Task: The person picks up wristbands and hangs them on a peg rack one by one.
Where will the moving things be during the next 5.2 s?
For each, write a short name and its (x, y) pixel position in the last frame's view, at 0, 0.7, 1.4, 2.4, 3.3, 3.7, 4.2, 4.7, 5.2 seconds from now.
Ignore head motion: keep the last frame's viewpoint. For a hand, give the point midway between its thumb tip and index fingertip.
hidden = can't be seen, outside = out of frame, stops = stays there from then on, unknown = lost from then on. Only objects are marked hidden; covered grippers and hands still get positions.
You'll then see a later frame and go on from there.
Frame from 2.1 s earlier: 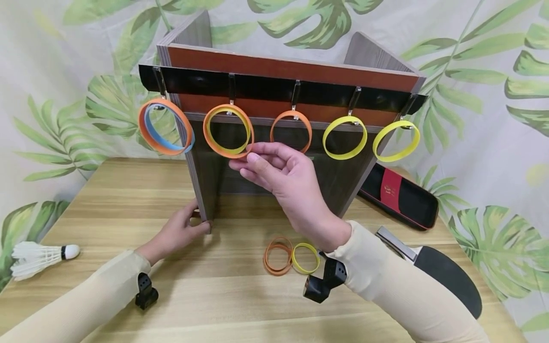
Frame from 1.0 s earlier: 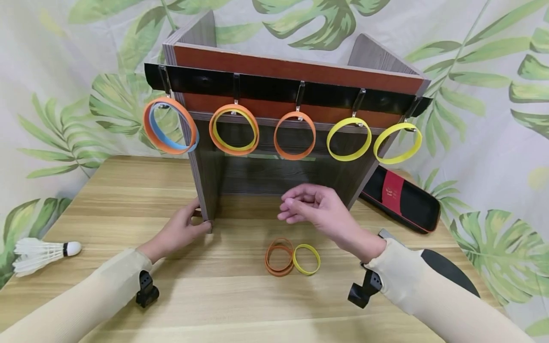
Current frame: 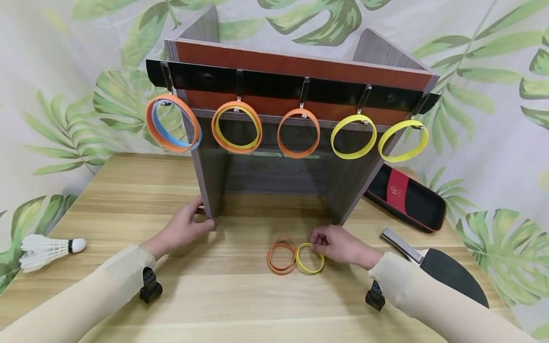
yellow wristband: (310, 258) (310, 260) (311, 260) (290, 238) (301, 164) (298, 141) (297, 130) stops
right hand: (301, 247) (305, 247) (310, 251) (294, 231) (311, 168) (309, 152) (306, 145) (303, 154) (291, 177)

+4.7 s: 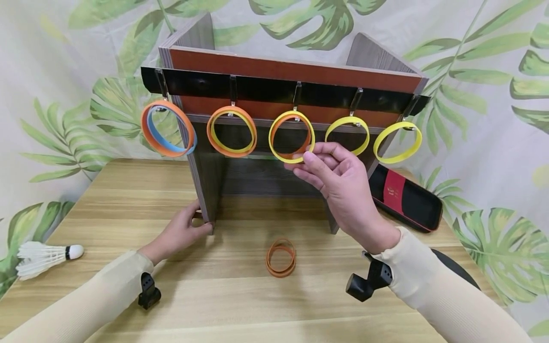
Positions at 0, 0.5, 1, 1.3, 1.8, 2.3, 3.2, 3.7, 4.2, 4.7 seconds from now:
orange wristband: (281, 256) (281, 256) (281, 256) (281, 256) (281, 256) (282, 257) (289, 250) (290, 228) (295, 210) (328, 168)
right hand: (297, 156) (287, 179) (279, 221) (277, 231) (272, 240) (275, 245) (290, 237) (293, 220) (303, 205) (338, 169)

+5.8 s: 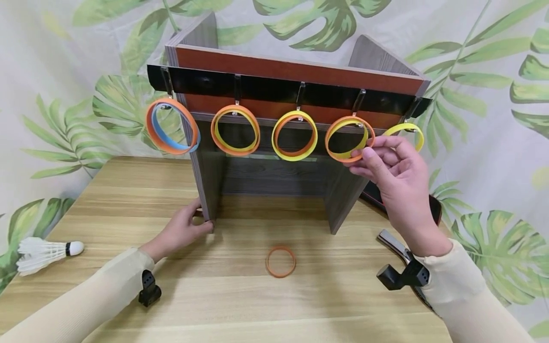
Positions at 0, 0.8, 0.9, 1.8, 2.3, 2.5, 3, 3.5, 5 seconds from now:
orange wristband: (280, 262) (280, 262) (280, 262) (281, 262) (281, 262) (281, 263) (280, 264) (279, 264) (313, 218)
right hand: (354, 150) (307, 200) (299, 212) (279, 252) (281, 253) (281, 252) (279, 254) (279, 254) (322, 212)

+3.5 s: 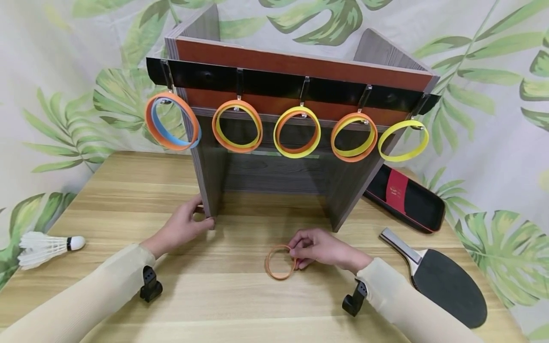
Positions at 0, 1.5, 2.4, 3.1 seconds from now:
orange wristband: (280, 262) (315, 217) (404, 145) (405, 142)
right hand: (280, 251) (324, 211) (409, 156) (403, 155)

